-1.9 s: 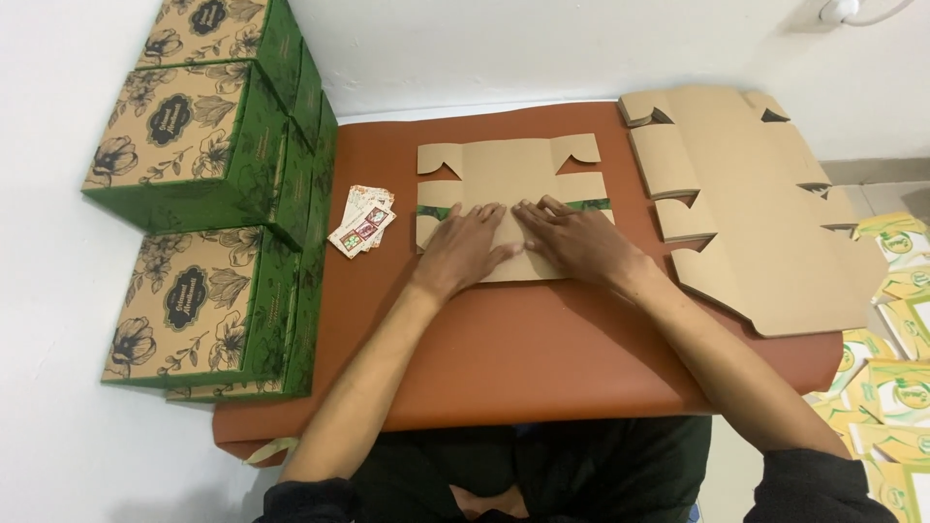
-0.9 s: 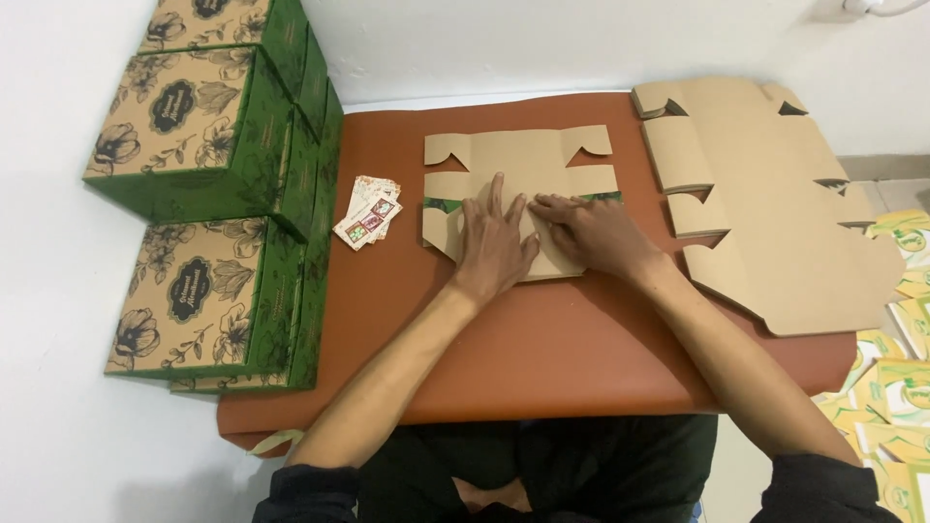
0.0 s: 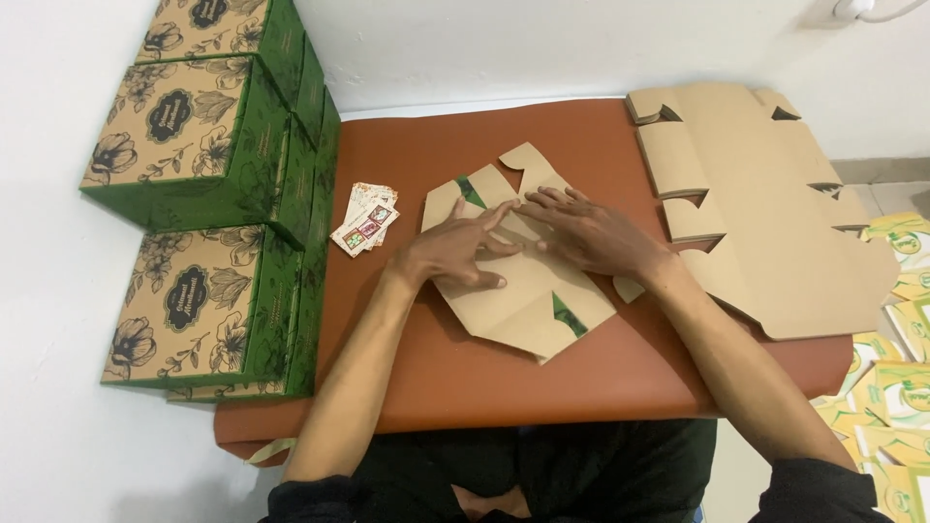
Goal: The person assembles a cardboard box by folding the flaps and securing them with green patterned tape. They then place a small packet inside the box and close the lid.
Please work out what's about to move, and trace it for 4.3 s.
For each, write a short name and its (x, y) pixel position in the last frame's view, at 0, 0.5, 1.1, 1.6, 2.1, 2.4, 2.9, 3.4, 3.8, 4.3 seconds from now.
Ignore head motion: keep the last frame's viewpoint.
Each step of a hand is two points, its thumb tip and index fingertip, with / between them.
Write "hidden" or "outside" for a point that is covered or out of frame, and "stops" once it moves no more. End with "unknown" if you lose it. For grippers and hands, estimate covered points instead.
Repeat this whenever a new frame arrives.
kraft and green folding cardboard box: (529, 250) (518, 321) (523, 272) (529, 229) (527, 219) (525, 213) (524, 209) stops
left hand: (503, 286)/(524, 255) (520, 316)/(533, 302) (501, 276)/(519, 253) (468, 205)/(493, 186) (469, 172)/(470, 134) (475, 186)/(489, 134) (510, 251)/(514, 237) (508, 248)/(515, 232) (535, 260)/(540, 243) (543, 279)/(547, 251)
right hand: (532, 245)/(512, 205) (540, 232)/(507, 223) (534, 247)/(538, 200) (559, 223)/(568, 149) (541, 243)/(542, 202) (540, 250)/(543, 207) (607, 220)/(627, 228) (579, 221)/(562, 228) (582, 279)/(574, 276) (587, 283)/(585, 266)

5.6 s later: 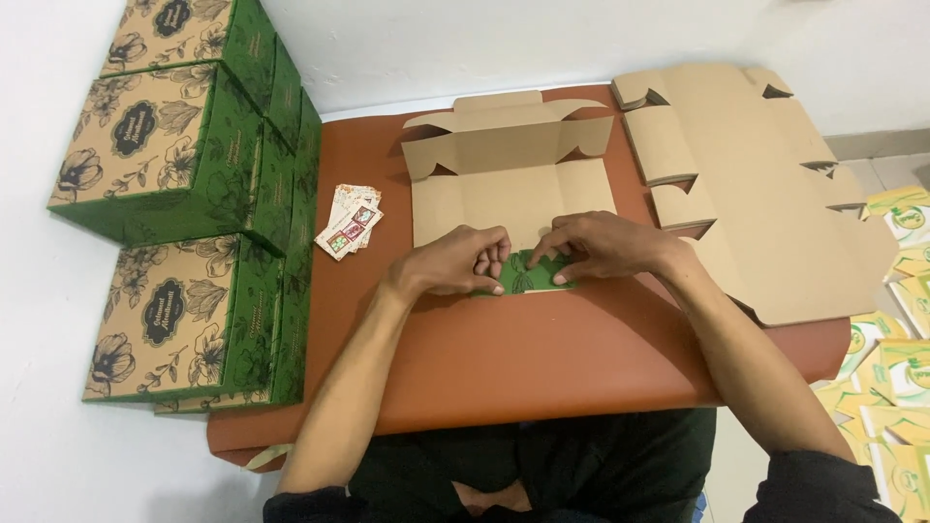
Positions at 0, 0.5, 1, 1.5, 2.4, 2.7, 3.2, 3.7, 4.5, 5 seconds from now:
left hand: (500, 294)/(503, 266) (495, 297)/(495, 261) (478, 302)/(492, 261) (511, 270)/(495, 261) (488, 313)/(494, 248) (489, 300)/(490, 250) (500, 224)/(501, 201) (517, 236)/(505, 185) (516, 237)/(504, 193) (493, 220)/(462, 260)
right hand: (556, 284)/(536, 267) (555, 282)/(527, 279) (565, 293)/(522, 267) (539, 270)/(541, 234) (542, 301)/(529, 243) (540, 294)/(538, 244) (538, 217)/(522, 195) (514, 236)/(516, 187) (514, 234)/(519, 193) (532, 286)/(543, 267)

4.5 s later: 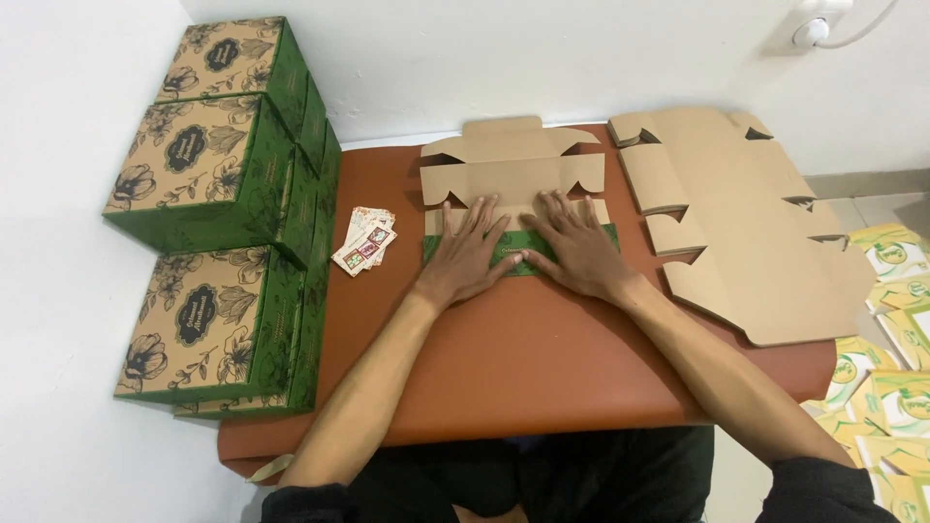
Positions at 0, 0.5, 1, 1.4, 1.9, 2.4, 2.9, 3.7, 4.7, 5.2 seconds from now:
left hand: (521, 258)/(510, 218) (503, 238)/(472, 276) (513, 295)/(517, 246) (512, 296)/(516, 247) (513, 296)/(517, 246) (511, 292)/(496, 210) (453, 208)/(449, 191) (453, 198)/(456, 195) (509, 256)/(496, 219) (487, 265)/(483, 204)
right hand: (519, 255)/(524, 218) (537, 301)/(546, 285) (598, 222)/(570, 195) (595, 209)/(583, 200) (608, 172)/(598, 162) (539, 230)/(532, 202) (526, 246)/(526, 211) (521, 250)/(526, 212) (513, 257)/(506, 223) (580, 199)/(582, 153)

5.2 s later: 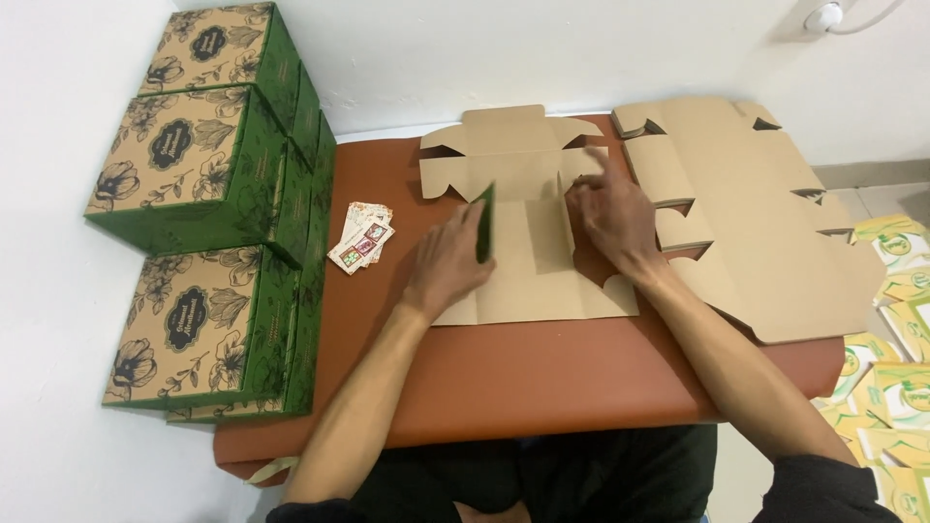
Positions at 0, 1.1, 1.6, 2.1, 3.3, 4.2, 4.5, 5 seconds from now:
kraft and green folding cardboard box: (522, 225) (555, 201) (556, 202) (561, 204) (554, 197) stops
left hand: (488, 263)/(483, 200) (456, 228)/(424, 166) (529, 301)/(529, 251) (504, 293)/(516, 256) (507, 240)/(512, 229) (518, 251)/(521, 243) (521, 238)/(524, 223) (536, 243)/(528, 230)
right hand: (583, 194)/(585, 147) (658, 153)/(660, 123) (686, 160)/(705, 118) (584, 250)/(575, 245) (543, 247)/(529, 212) stops

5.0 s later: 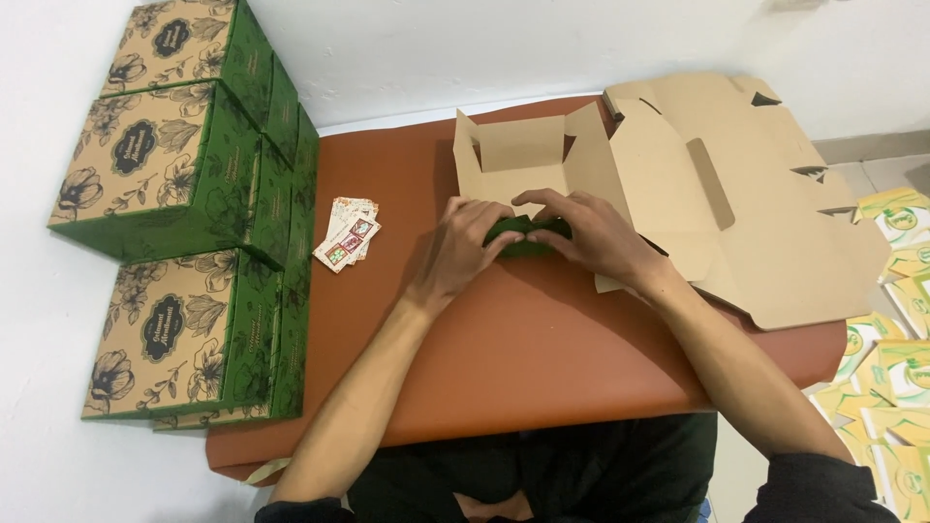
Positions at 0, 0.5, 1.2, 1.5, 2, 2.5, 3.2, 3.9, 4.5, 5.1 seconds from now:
kraft and green folding cardboard box: (541, 182) (539, 179) (537, 182) (536, 182) (538, 185) (536, 181) (529, 182) (524, 182) (508, 180) (500, 216)
left hand: (523, 234)/(515, 221) (522, 242)/(513, 221) (527, 254)/(521, 219) (525, 251)/(514, 236) (517, 237)/(507, 222) (522, 239)/(511, 227) (521, 239)/(511, 227) (514, 239)/(512, 229) (496, 221)/(510, 211) (476, 235)/(480, 216)
right hand: (532, 238)/(514, 196) (539, 241)/(524, 193) (537, 247)/(521, 196) (538, 243)/(521, 202) (643, 241)/(573, 209) (602, 227)/(586, 216) (552, 237)/(555, 221) (544, 230)/(548, 227) (538, 220)/(549, 221) (575, 169)/(561, 160)

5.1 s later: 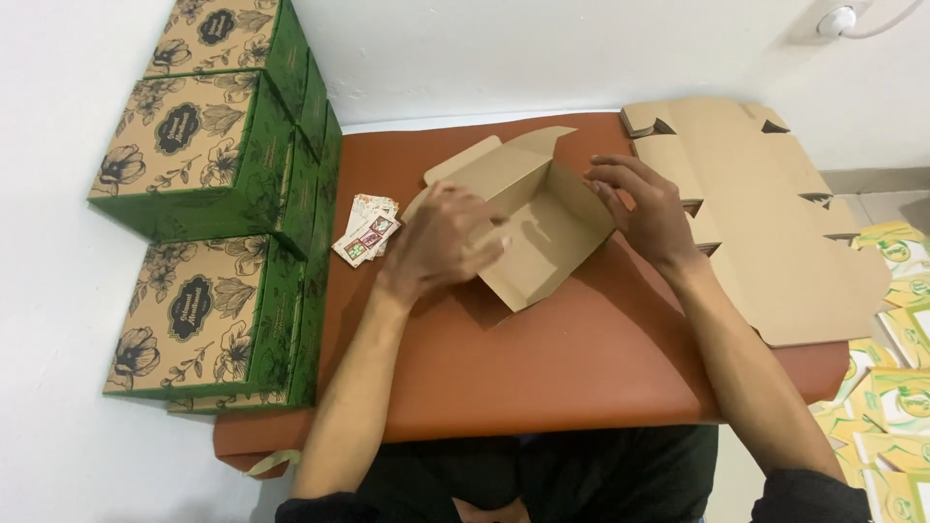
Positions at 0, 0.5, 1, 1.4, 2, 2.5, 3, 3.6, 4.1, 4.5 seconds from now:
kraft and green folding cardboard box: (523, 221) (527, 219) (522, 188) stops
left hand: (500, 238)/(505, 220) (491, 257)/(495, 255) (519, 237)/(518, 233) (516, 240)/(511, 240) (519, 236)/(512, 236) (517, 240)/(514, 234) (467, 221)/(505, 216) (495, 228)/(499, 220) (498, 219)/(496, 213) (519, 226)/(530, 205)
right hand: (599, 181)/(586, 171) (599, 195)/(572, 204) (565, 233)/(576, 224) (562, 232)/(571, 218) (555, 237)/(569, 228) (540, 232)/(558, 219) (537, 232)/(556, 222) (533, 242)/(550, 219) stops

